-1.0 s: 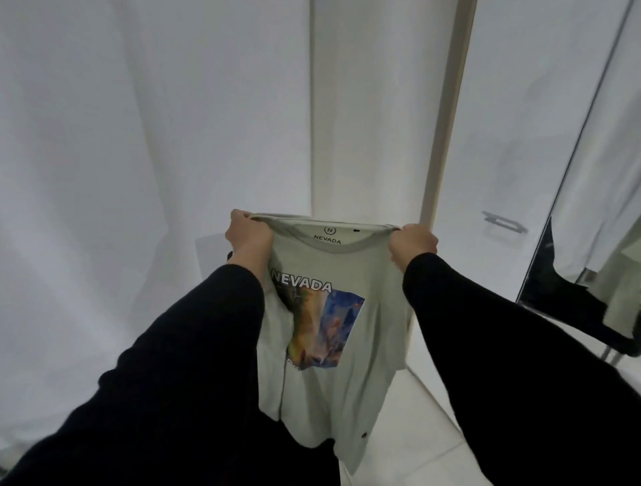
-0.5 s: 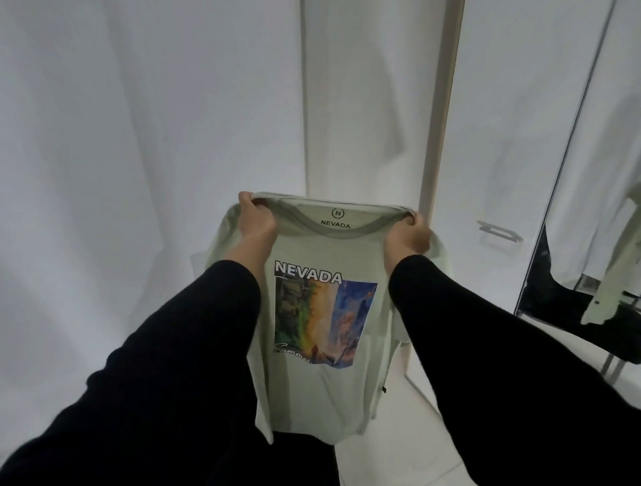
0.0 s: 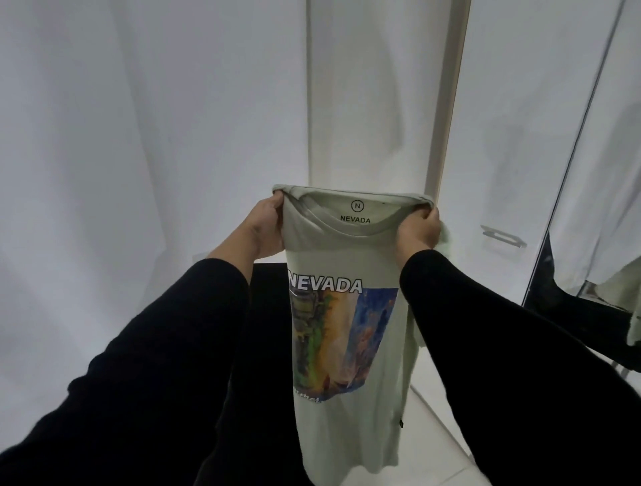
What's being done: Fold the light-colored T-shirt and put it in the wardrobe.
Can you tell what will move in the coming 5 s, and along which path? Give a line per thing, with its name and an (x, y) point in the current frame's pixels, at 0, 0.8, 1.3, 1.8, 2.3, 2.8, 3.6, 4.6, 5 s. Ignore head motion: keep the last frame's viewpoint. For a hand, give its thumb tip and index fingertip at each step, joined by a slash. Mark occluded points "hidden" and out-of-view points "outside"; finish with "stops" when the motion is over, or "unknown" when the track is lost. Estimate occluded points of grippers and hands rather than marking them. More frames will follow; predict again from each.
light green printed T-shirt: (348, 326) (293, 335) (264, 338) (256, 283) (253, 363) (261, 479) (277, 468) (287, 416) (360, 312)
left hand: (282, 193)/(309, 201) (235, 212)/(264, 232) (215, 231)/(241, 249) (208, 220)/(224, 224) (221, 334)/(234, 344) (230, 449)/(245, 463) (245, 468)/(223, 472) (239, 462)/(247, 460) (327, 357)/(328, 358)
right hand: (428, 212)/(426, 204) (346, 207)/(315, 228) (308, 231)/(280, 244) (288, 210)/(265, 222) (294, 319)/(276, 338) (298, 437)/(280, 464) (296, 429)/(315, 437) (314, 372)/(312, 371) (402, 266)/(396, 261)

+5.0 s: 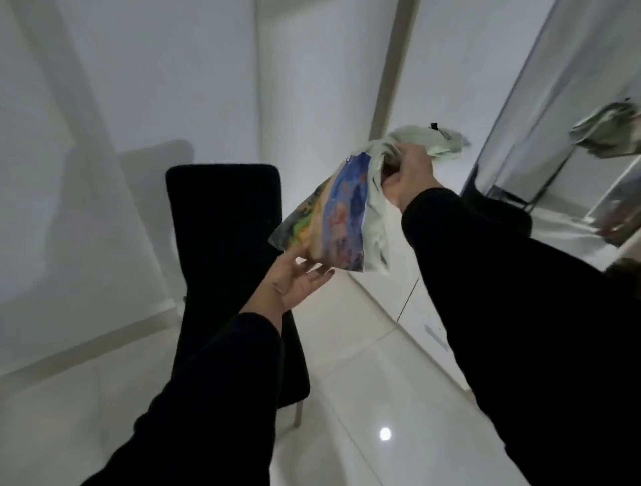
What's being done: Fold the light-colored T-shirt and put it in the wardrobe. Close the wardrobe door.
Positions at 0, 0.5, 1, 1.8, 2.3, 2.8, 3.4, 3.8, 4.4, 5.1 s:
light green printed T-shirt: (349, 200) (583, 242) outside outside outside outside stops
left hand: (315, 245)/(315, 247) (507, 221)/(531, 220) (617, 258)/(623, 261) outside outside (592, 325)/(584, 320) outside outside unknown
right hand: (393, 152)/(390, 145) outside outside outside outside outside outside outside unknown

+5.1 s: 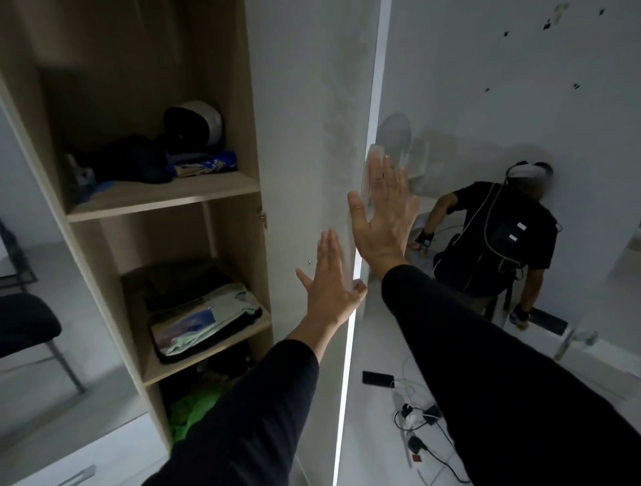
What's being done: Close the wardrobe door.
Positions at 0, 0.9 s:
white wardrobe door: (312, 200) (236, 207)
left hand: (372, 273)/(332, 230) (140, 288)/(96, 244)
right hand: (355, 190)/(377, 154) (74, 207)/(101, 156)

